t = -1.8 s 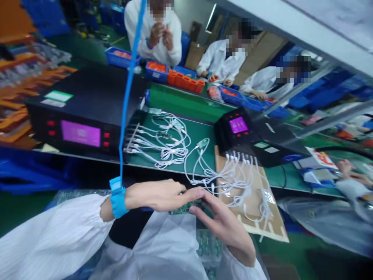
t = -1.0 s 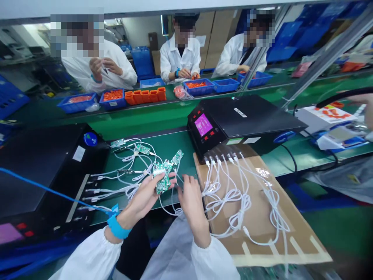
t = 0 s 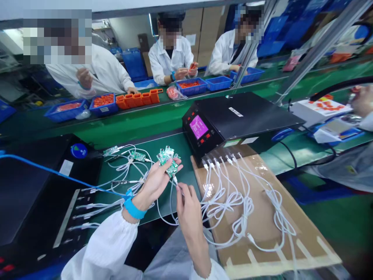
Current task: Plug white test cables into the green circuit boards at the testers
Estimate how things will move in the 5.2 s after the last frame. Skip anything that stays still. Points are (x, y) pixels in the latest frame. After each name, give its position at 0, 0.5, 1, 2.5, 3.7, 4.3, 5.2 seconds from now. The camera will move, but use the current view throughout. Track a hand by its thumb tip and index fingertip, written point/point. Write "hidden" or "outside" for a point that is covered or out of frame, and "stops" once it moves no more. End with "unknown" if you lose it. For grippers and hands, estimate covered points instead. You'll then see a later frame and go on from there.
bunch of green circuit boards: (168, 161) (161, 163) (157, 164) (160, 165) (154, 161) (155, 162) (162, 162)
white test cable: (175, 218) (171, 219) (168, 217) (170, 223) (169, 221) stops
left hand: (173, 158)/(174, 159) (169, 159)/(168, 161) (165, 160)/(164, 163) (168, 165)/(168, 164) (162, 155)/(160, 161) (163, 158)/(160, 166) (175, 161)/(172, 164)
right hand: (179, 188)/(175, 186) (176, 192)/(173, 189) (173, 192)/(171, 189) (176, 194)/(174, 190) (178, 193)/(175, 191) (176, 193)/(172, 194) (180, 191)/(178, 189)

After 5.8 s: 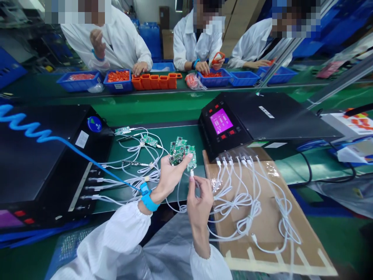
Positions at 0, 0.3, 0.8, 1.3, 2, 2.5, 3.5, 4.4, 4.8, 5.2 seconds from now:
bunch of green circuit boards: (180, 151) (178, 151) (193, 165) (196, 173) (195, 172) (191, 166) (180, 164) (180, 167) (180, 168) (188, 171)
green circuit board: (191, 157) (188, 154) (201, 163) (206, 171) (204, 170) (201, 163) (200, 160) stops
white test cable: (182, 208) (195, 200) stops
white test cable: (226, 205) hidden hidden hidden hidden hidden (219, 196) (216, 205) (214, 203) (211, 206)
left hand: (192, 154)/(188, 159) (192, 154)/(187, 156) (204, 167)/(199, 169) (204, 173)/(207, 171) (209, 173)/(207, 171) (205, 166)/(205, 165) (190, 165)/(190, 164) (190, 166)/(189, 165) (192, 169)/(189, 167) (198, 171)/(199, 172)
right hand: (192, 179)/(189, 178) (205, 180)/(204, 177) (208, 173)/(207, 169) (209, 174)/(208, 170) (207, 173)/(206, 168) (206, 168)/(204, 165) (209, 213)/(207, 211) (205, 227)/(202, 224) (209, 222)/(202, 221) (211, 219)/(207, 217)

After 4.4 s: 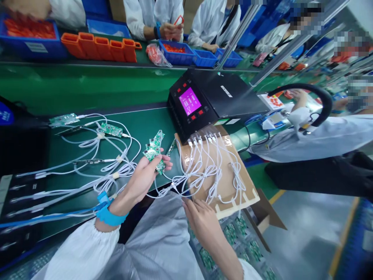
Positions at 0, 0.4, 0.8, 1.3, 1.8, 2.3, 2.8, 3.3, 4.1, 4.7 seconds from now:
bunch of green circuit boards: (154, 156) (154, 156) (163, 158) (173, 158) (175, 159) (175, 159) (172, 159) (161, 154) (166, 157) (176, 162)
green circuit board: hidden hidden hidden hidden hidden hidden hidden (177, 163) (178, 163) (188, 163)
white test cable: (192, 183) (189, 181) (188, 186) (195, 190) (197, 193) (194, 193) (191, 192) (192, 192) (188, 179) (188, 179)
left hand: (165, 153)/(164, 151) (167, 155)/(164, 154) (174, 156)/(174, 157) (187, 157)/(184, 158) (187, 157)/(186, 159) (187, 158)/(187, 159) (185, 158)/(184, 158) (178, 151)/(171, 149) (181, 157)/(178, 155) (195, 164)/(190, 162)
right hand: (185, 204)/(182, 202) (187, 197)/(181, 199) (189, 196)/(186, 195) (190, 187)/(187, 183) (193, 189)/(190, 182) (191, 189)/(188, 184) (187, 186)/(185, 180) (188, 185)/(188, 179) unknown

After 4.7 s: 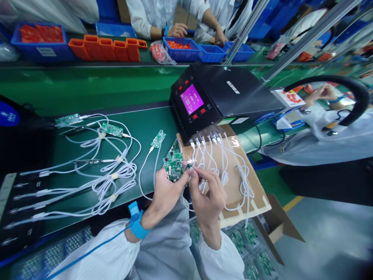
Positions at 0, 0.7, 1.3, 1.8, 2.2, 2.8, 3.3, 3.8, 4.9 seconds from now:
bunch of green circuit boards: (174, 164) (177, 171) (179, 174) (179, 173) (166, 171) (150, 166) (148, 165) hidden (181, 172)
green circuit board: (187, 166) (187, 166) (187, 169) (187, 169) (186, 167) (172, 167) stops
white test cable: (219, 186) (219, 186) (219, 186) (219, 186) (219, 186) (219, 186) (219, 186) (216, 186) (228, 185)
left hand: (194, 168)/(190, 165) (192, 170)/(189, 168) (191, 172)/(188, 174) (191, 172)/(190, 174) (180, 171)/(176, 164) (167, 165)/(159, 158) (164, 164)/(159, 160) unknown
right hand: (194, 173)/(192, 170) (193, 172)/(191, 169) (193, 174)/(192, 172) (193, 173)/(192, 170) (191, 168)/(189, 165) (179, 164)/(174, 161) (183, 164)/(176, 162) (185, 204)/(184, 203) (204, 201)/(202, 199)

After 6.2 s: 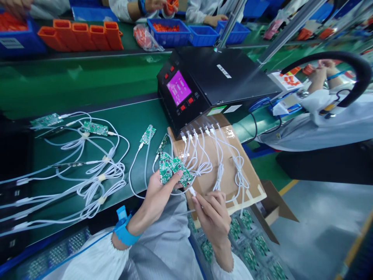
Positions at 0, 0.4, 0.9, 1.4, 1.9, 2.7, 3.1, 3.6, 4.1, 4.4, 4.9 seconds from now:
bunch of green circuit boards: (171, 169) (170, 170) (170, 170) (174, 177) (184, 182) (190, 189) (194, 190) (200, 186) (178, 171) (179, 172) (198, 174)
green circuit board: (185, 176) (185, 176) (183, 176) (186, 172) (195, 176) (199, 180) (202, 181) (212, 180) (203, 176) (202, 175) (204, 173)
white test cable: (218, 181) (218, 181) (218, 181) (215, 185) (226, 168) stops
left hand: (183, 170)/(179, 170) (184, 172)/(179, 175) (183, 173)/(177, 178) (190, 174)/(187, 171) (202, 183)/(195, 178) (204, 185)/(205, 184) (205, 188)/(209, 189) (214, 186)/(213, 173) (194, 168)/(189, 161) (197, 170)/(191, 162) unknown
right hand: (196, 196)/(193, 195) (195, 196)/(192, 195) (193, 194)/(190, 192) (190, 220)/(183, 213) (212, 180)/(212, 171) (210, 178)/(209, 174) (212, 181)/(212, 177) (224, 178)/(224, 175) (222, 171)/(219, 170) (220, 172)/(217, 171) (223, 199)/(224, 196)

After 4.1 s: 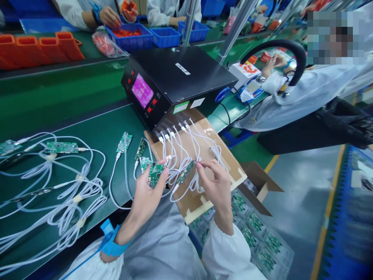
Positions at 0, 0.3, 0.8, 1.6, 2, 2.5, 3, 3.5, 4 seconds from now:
bunch of green circuit boards: (156, 173) (157, 175) (174, 172) (205, 167) (200, 168) stops
white test cable: (217, 154) (217, 154) (220, 162) (230, 165) (228, 166) (227, 165) stops
right hand: (199, 164)/(196, 164) (197, 165)/(195, 165) (206, 190)/(207, 187) (214, 190)/(213, 189) (211, 189)/(210, 187) stops

